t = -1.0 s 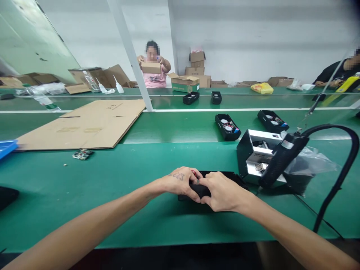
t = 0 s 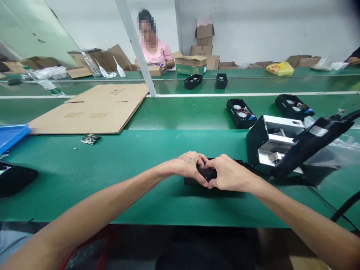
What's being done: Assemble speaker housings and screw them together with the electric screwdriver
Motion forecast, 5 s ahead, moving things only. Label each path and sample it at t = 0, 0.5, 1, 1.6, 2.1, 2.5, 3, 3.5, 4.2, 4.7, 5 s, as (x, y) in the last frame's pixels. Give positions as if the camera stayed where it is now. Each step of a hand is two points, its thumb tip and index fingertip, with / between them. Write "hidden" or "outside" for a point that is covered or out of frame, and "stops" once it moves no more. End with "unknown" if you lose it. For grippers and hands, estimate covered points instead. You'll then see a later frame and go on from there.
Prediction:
black speaker housing: (217, 175) (216, 174) (216, 173) (217, 174) (217, 175) (217, 175) (217, 175) (217, 176) (216, 172) (221, 188) (217, 186)
black electric screwdriver: (308, 146) (308, 146) (308, 146) (308, 146) (308, 146) (308, 146) (308, 146) (308, 146) (308, 146) (308, 146) (307, 154)
left hand: (211, 190)/(198, 179) (208, 188)/(198, 180) (209, 188)/(197, 180) (210, 189)/(198, 180) (209, 190)/(198, 181) (210, 191)/(200, 182) (210, 191)/(200, 183) (211, 191)/(200, 183) (209, 185)/(201, 178) (204, 206)/(204, 201) (207, 198)/(204, 197)
right hand: (210, 187)/(206, 180) (210, 185)/(207, 179) (210, 184)/(204, 177) (210, 184)/(204, 177) (211, 186)/(204, 179) (210, 187)/(206, 180) (210, 188)/(204, 178) (210, 186)/(205, 180) (209, 181)/(211, 179) (293, 149)/(313, 138) (285, 151)/(293, 149)

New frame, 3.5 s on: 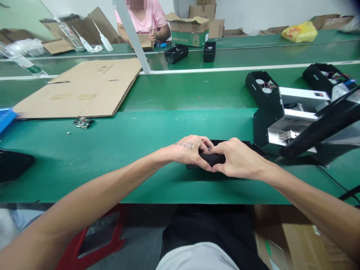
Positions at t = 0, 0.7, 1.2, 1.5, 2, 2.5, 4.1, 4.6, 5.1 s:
black speaker housing: (220, 157) (219, 153) (224, 169) (220, 167) (222, 164) (223, 166) stops
black electric screwdriver: (325, 127) (325, 127) (325, 127) (328, 131) outside outside hidden outside outside
left hand: (214, 172)/(203, 165) (212, 166)/(203, 160) (207, 186)/(206, 181) (209, 179)/(206, 178) (212, 175)/(210, 178) (215, 182)/(212, 179) (215, 182)/(214, 180) (213, 178)/(211, 178) (217, 186)/(213, 181)
right hand: (213, 167)/(208, 162) (212, 163)/(214, 160) (318, 124)/(346, 109) (305, 127)/(313, 125) (316, 110)/(333, 107) (324, 157)/(346, 138) unknown

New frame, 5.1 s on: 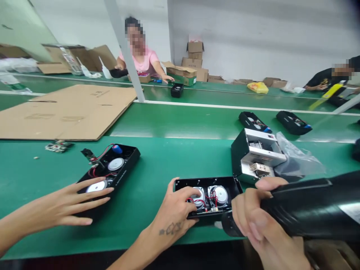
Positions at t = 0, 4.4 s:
black speaker housing: (207, 198) (203, 118)
black speaker housing: (107, 178) (190, 201)
black electric screwdriver: (307, 210) (280, 163)
left hand: (200, 220)/(196, 215) (195, 202)/(190, 207)

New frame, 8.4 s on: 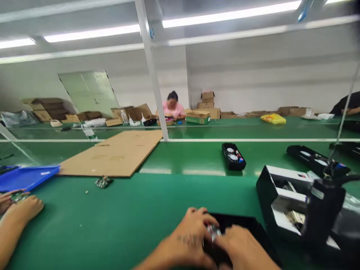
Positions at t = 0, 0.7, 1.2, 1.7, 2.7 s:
black speaker housing: (233, 241) (225, 235) (223, 234) (225, 236) (230, 252)
black electric screwdriver: (322, 214) (322, 214) (322, 214) (322, 214) outside
left hand: (216, 263)/(214, 248) (216, 256)/(204, 240) (217, 255)/(208, 242) (219, 259)/(212, 244) outside
right hand: (220, 264)/(212, 249) (221, 254)/(222, 243) (221, 250)/(223, 245) (224, 249)/(216, 234) (323, 191)/(343, 187)

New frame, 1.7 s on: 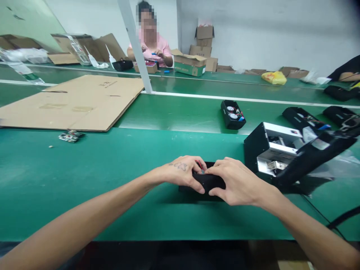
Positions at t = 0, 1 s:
black speaker housing: (213, 181) (213, 189)
black electric screwdriver: (312, 159) outside
left hand: (205, 196)/(199, 186) (206, 208)/(201, 202)
right hand: (211, 190)/(205, 179) (330, 144)/(348, 141)

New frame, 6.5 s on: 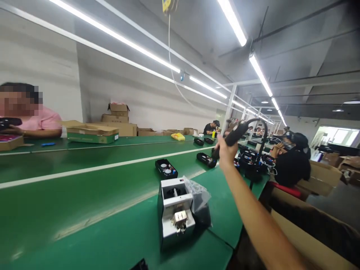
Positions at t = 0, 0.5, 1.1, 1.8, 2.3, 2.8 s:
black electric screwdriver: (232, 139) (221, 196) outside outside (186, 246) (186, 201)
right hand: (222, 131)/(225, 135) (211, 195)/(205, 186) outside/(149, 253) outside (161, 249)/(170, 232) (178, 253)/(193, 226)

